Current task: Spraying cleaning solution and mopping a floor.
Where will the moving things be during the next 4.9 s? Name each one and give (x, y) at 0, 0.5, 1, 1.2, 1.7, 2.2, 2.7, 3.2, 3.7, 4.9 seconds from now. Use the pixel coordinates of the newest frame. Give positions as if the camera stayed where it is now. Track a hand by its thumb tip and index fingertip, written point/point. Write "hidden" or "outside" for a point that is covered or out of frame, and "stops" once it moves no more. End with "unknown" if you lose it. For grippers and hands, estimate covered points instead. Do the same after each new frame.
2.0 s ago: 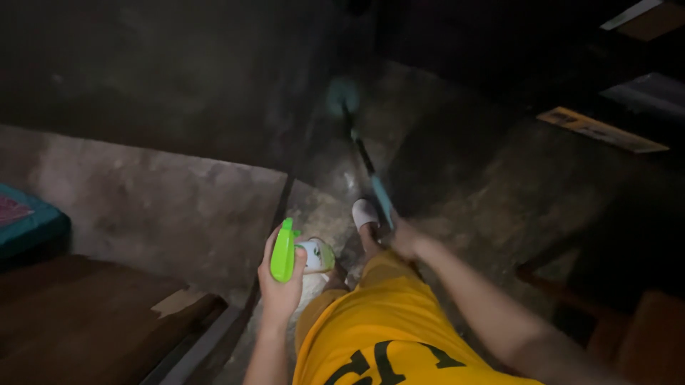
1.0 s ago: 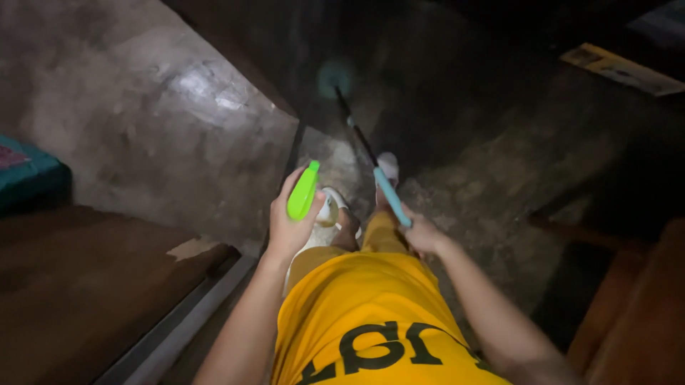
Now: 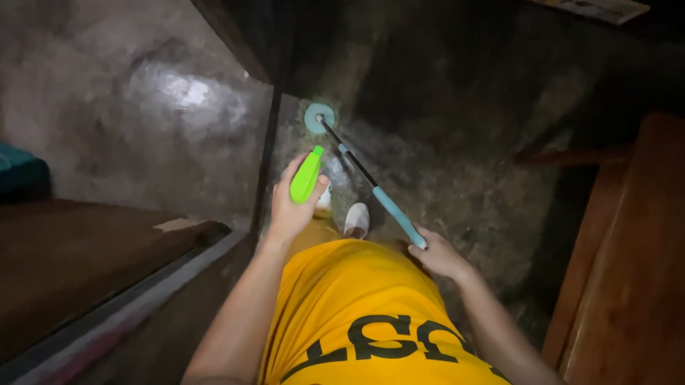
spray bottle with green trigger head: (314, 187) (244, 152) (221, 132) (219, 134) (214, 132) (215, 128) (225, 121) (220, 120) (227, 123) (246, 128)
light blue spin mop: (366, 176) (313, 108) (318, 136) (314, 177) (301, 121) (302, 156) (317, 168) (324, 108) (323, 144) (365, 113)
left hand: (328, 179)/(309, 154) (257, 145)/(242, 117) (235, 126)/(228, 99) (233, 128)/(226, 102) (226, 124)/(218, 99) (227, 120)/(218, 94) (237, 118)/(232, 89) (233, 117)/(228, 89) (240, 121)/(236, 93) (256, 126)/(257, 98)
right hand: (414, 247)/(411, 226) (335, 163)/(338, 146) (337, 208)/(338, 198) (331, 263)/(333, 241) (314, 202)/(319, 179) (319, 232)/(325, 214) (328, 247)/(333, 230) (340, 178)/(345, 163) (315, 220)/(317, 207) (357, 181)/(362, 162)

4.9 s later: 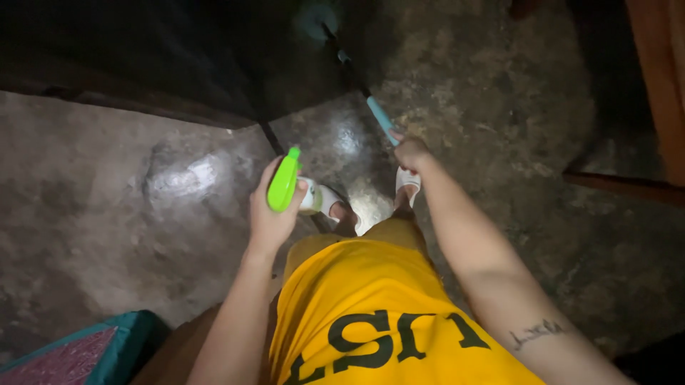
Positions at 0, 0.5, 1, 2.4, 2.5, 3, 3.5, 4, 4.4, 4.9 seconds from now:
spray bottle with green trigger head: (298, 189) (317, 179) (336, 169) (442, 104) (436, 113) (430, 151) (426, 212) (466, 202) (474, 190) (528, 103)
light blue spin mop: (362, 88) (405, 160) (399, 65) (506, 81) (490, 65) (453, 54) (466, 130) (493, 129) (512, 113) (521, 44)
left hand: (305, 182)/(285, 157) (328, 172)/(311, 147) (347, 161)/(325, 136) (453, 97)/(430, 73) (447, 105)/(421, 85) (438, 142)/(414, 121) (433, 203)/(406, 183) (478, 196)/(452, 172) (484, 183)/(458, 160) (536, 95)/(516, 76)
right hand: (399, 152)/(389, 132) (440, 236)/(441, 212) (430, 130)/(431, 109) (548, 152)/(546, 129) (527, 132)/(523, 120) (477, 118)/(470, 103) (519, 197)/(516, 185) (534, 194)/(532, 187) (539, 176)/(534, 157) (564, 112)/(567, 96)

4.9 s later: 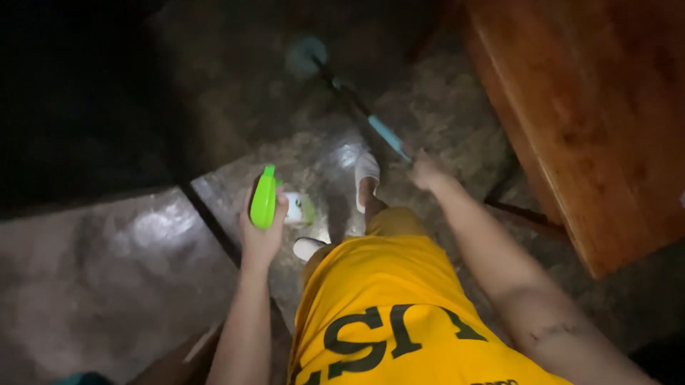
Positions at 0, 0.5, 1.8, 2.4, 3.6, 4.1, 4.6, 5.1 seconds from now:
spray bottle with green trigger head: (280, 203) (312, 141) (313, 102) (277, 45) (328, 189) (387, 234) (438, 219) (420, 164)
light blue spin mop: (362, 109) (386, 112) (404, 65) (380, 91) (405, 178) (449, 235) (494, 257) (474, 240)
left hand: (283, 197)/(269, 179) (317, 136)/(301, 113) (318, 89)/(298, 70) (287, 25)/(285, 9) (344, 163)/(334, 159) (412, 217)/(393, 209) (462, 212)/(442, 196) (443, 155)/(430, 141)
right hand: (411, 170)/(416, 152) (425, 180)/(423, 167) (425, 145)/(424, 125) (394, 164)/(396, 162) (415, 244)/(416, 220) (435, 297)/(442, 272) (461, 308)/(472, 293) (451, 279)/(461, 276)

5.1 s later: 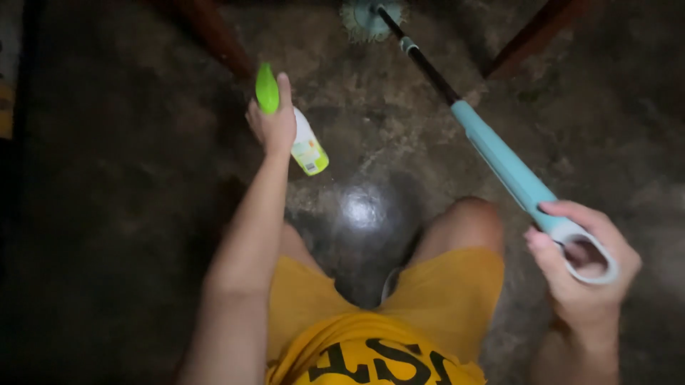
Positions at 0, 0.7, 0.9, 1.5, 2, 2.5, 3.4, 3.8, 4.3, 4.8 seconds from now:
spray bottle with green trigger head: (294, 128) (308, 120) (330, 124) (381, 132) (402, 127) (406, 132) (377, 152) (373, 173) (369, 164) (363, 173)
light blue spin mop: (471, 120) (531, 152) (533, 154) (559, 166) (574, 178) (572, 182) (556, 191) (515, 63) (536, 120) (519, 130)
left hand: (286, 79)/(272, 90) (311, 71)/(295, 81) (339, 76)/(323, 83) (401, 89)/(380, 96) (430, 80)/(415, 88) (438, 89)/(421, 93) (399, 112)/(387, 113) (393, 134)/(383, 133) (387, 127)/(378, 123) (380, 135)/(371, 131)
right hand: (528, 242)/(543, 212) (650, 299)/(652, 283) (646, 310)/(649, 294) (668, 333)/(678, 316) (630, 330)/(663, 324) (589, 296)/(615, 294) (670, 365)/(669, 376) (537, 123)/(538, 136) (587, 214)/(593, 215) (584, 217)/(593, 218)

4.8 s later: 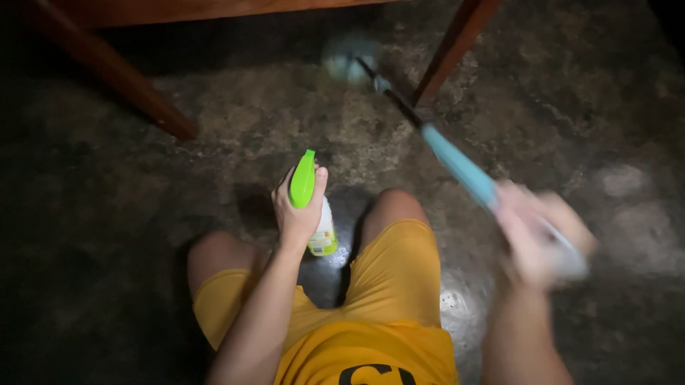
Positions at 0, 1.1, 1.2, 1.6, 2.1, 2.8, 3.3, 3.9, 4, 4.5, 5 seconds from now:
spray bottle with green trigger head: (315, 206) (304, 218) (304, 221) (299, 218) (288, 235) (277, 231) (275, 232) (273, 237) (272, 237) (271, 234) (271, 244)
light blue spin mop: (439, 143) (404, 140) (370, 104) (401, 160) (345, 100) (366, 176) (304, 121) (280, 92) (274, 90) (336, 197) (264, 103)
left hand: (323, 169)/(316, 167) (310, 179)/(303, 176) (309, 183)/(301, 180) (304, 180)/(297, 178) (288, 198)/(281, 193) (278, 194)/(272, 190) (274, 194)/(269, 190) (273, 200)/(267, 196) (272, 200)/(266, 196) (270, 196)/(265, 193) (269, 208)/(264, 205)
right hand: (509, 207)/(516, 206) (460, 183)/(465, 178) (395, 145)/(402, 149) (468, 216)/(474, 215) (371, 134)/(377, 136) (483, 259)/(473, 260) (325, 178)/(333, 173) (305, 123)/(312, 126) (301, 132)/(306, 132) (476, 314)/(475, 304) (291, 144)/(296, 140)

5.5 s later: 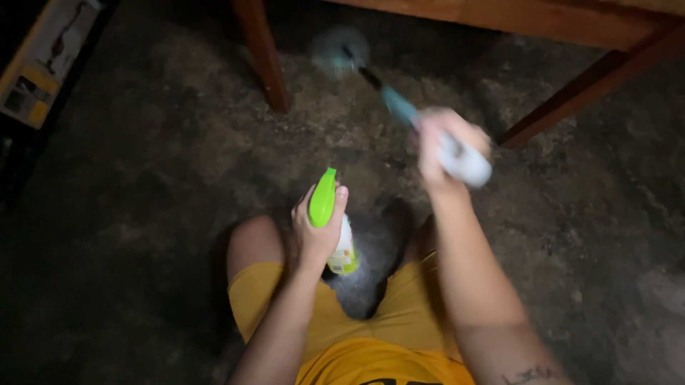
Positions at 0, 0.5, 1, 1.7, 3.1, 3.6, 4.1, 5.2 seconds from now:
spray bottle with green trigger head: (334, 224) (335, 228) (338, 226) (343, 225) (358, 207) (371, 205) (369, 203) (399, 202)
light blue spin mop: (397, 103) (391, 97) (424, 159) (413, 159) (481, 208) (492, 220) (501, 210) (551, 258)
left hand: (344, 188)/(336, 185) (345, 192)/(338, 187) (350, 192)/(342, 189) (356, 190)/(348, 187) (372, 173)/(363, 169) (386, 174)/(379, 169) (386, 170)/(379, 166) (421, 172)/(415, 169)
right hand: (425, 119)/(418, 122) (420, 124)/(418, 131) (490, 206)/(487, 207) (470, 210)/(469, 203) (564, 308)/(547, 323) (606, 368)/outside (570, 290)/(548, 290) outside

